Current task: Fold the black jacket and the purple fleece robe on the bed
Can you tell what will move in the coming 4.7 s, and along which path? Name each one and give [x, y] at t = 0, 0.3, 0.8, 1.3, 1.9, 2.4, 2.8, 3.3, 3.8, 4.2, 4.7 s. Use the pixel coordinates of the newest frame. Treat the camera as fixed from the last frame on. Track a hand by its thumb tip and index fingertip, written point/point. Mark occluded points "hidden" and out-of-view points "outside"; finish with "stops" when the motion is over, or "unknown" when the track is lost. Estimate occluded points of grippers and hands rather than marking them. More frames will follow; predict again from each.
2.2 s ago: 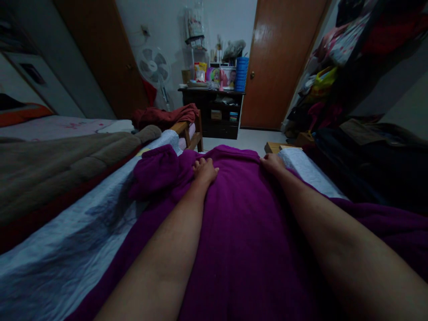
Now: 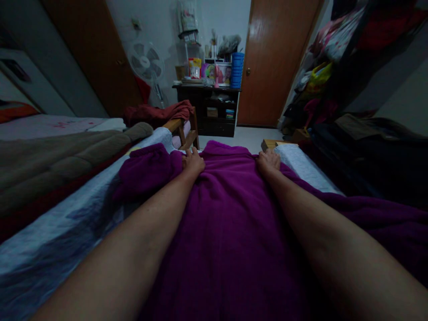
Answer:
purple fleece robe: [231, 241] [229, 239] [230, 241] [226, 255] [220, 278] [218, 263] [215, 268] [217, 249] [219, 249] [220, 257] [220, 244]
left hand: [203, 158]/[196, 150] [227, 168]/[221, 159] [222, 169]/[216, 163] [210, 209]/[208, 192] [165, 195]/[175, 185] [149, 170]/[160, 167] [57, 128]/[17, 88] [176, 168]/[149, 161] [168, 173]/[162, 159] [195, 186]/[208, 174] [182, 182]/[185, 176]
right hand: [259, 155]/[260, 156] [238, 160]/[243, 156] [244, 167]/[250, 159] [228, 199]/[231, 189] [237, 222]/[245, 204] [228, 232]/[235, 210] [228, 231]/[235, 210] unknown

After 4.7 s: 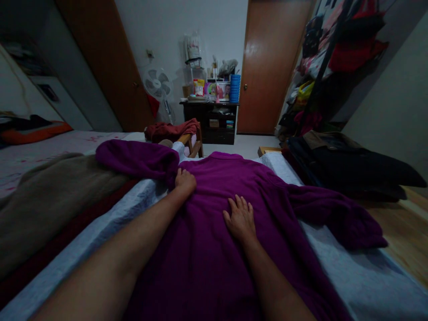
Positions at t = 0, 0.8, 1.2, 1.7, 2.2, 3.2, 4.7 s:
purple fleece robe: [221, 225] [229, 234] [233, 235] [234, 234] [233, 232] [231, 227] [229, 227]
left hand: [193, 181]/[195, 177] [226, 209]/[219, 195] [225, 207]/[218, 194] stops
right hand: [224, 212]/[229, 199] [266, 185]/[260, 182] [301, 195]/[296, 191] [292, 194]/[295, 190] unknown

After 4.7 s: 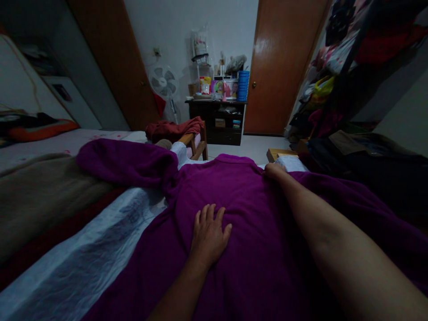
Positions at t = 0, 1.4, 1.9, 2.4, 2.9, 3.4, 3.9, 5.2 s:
purple fleece robe: [234, 245] [233, 251] [227, 249] [228, 245] [227, 242] [226, 243] [227, 241] [229, 260]
left hand: [229, 224]/[224, 209] [231, 223]/[228, 218] [228, 221]/[226, 224] [219, 187]/[219, 189] [210, 166]/[205, 166] [211, 163]/[213, 161] [227, 188]/[221, 178] [184, 237]/[185, 221]
right hand: [263, 172]/[266, 171] [239, 177]/[246, 170] [230, 192]/[235, 182] [231, 191]/[236, 182] [231, 191]/[235, 182] [233, 190]/[237, 182] [233, 190]/[239, 182] [254, 263]/[256, 239]

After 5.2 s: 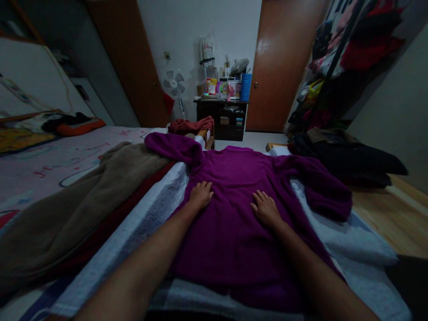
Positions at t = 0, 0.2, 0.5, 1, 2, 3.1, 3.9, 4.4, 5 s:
left hand: [211, 191]/[210, 183] [206, 192]/[200, 184] [199, 191]/[199, 189] [196, 194]/[194, 191] [237, 252]/[240, 246] [220, 284]/[232, 282] [228, 287]/[232, 286] [229, 286]/[238, 284] [228, 299]/[238, 286]

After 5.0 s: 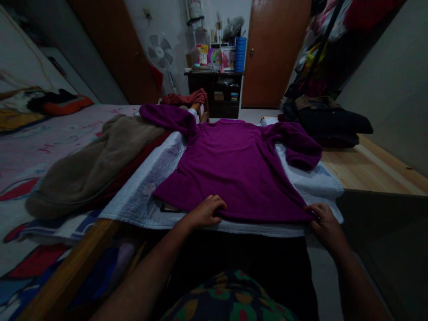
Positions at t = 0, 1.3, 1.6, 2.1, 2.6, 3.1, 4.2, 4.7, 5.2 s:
left hand: [219, 219]/[226, 212] [152, 189]/[162, 180] [162, 195]/[167, 195] [181, 173]/[178, 167] [179, 167]/[173, 154] [170, 172]/[172, 158] [193, 193]/[201, 186] [210, 212]/[214, 212] [221, 222]/[227, 214]
right hand: [311, 219]/[302, 210] [224, 203]/[222, 191] [221, 208]/[218, 193] [221, 209]/[218, 194] [222, 207]/[219, 193] [222, 207]/[219, 192] [229, 212]/[224, 213] [230, 216]/[226, 217] [267, 202]/[264, 199]

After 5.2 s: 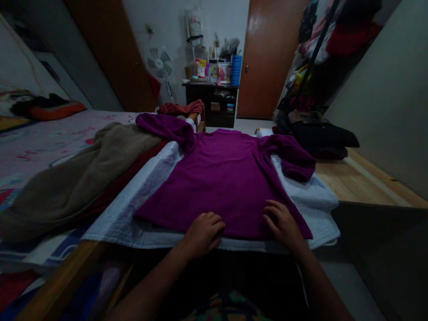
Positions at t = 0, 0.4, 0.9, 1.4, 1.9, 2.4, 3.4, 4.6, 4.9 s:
purple fleece robe: [224, 175] [223, 174] [224, 176] [226, 176] [226, 177] [226, 179] [227, 184] [229, 179] [229, 179]
left hand: [218, 239]/[225, 229] [221, 234]/[230, 226] [224, 227]/[230, 222] [228, 219]/[237, 215] [233, 228]/[239, 228] [237, 244]/[243, 230] [249, 174]/[244, 164] [272, 169]/[267, 159] [273, 169]/[267, 160]
right hand: [266, 216]/[263, 212] [293, 208]/[294, 210] [292, 216]/[295, 221] [306, 200]/[299, 205] [308, 208]/[304, 212] [291, 196]/[291, 195] [273, 150]/[275, 149] [273, 165]/[274, 165] [280, 166]/[280, 165]

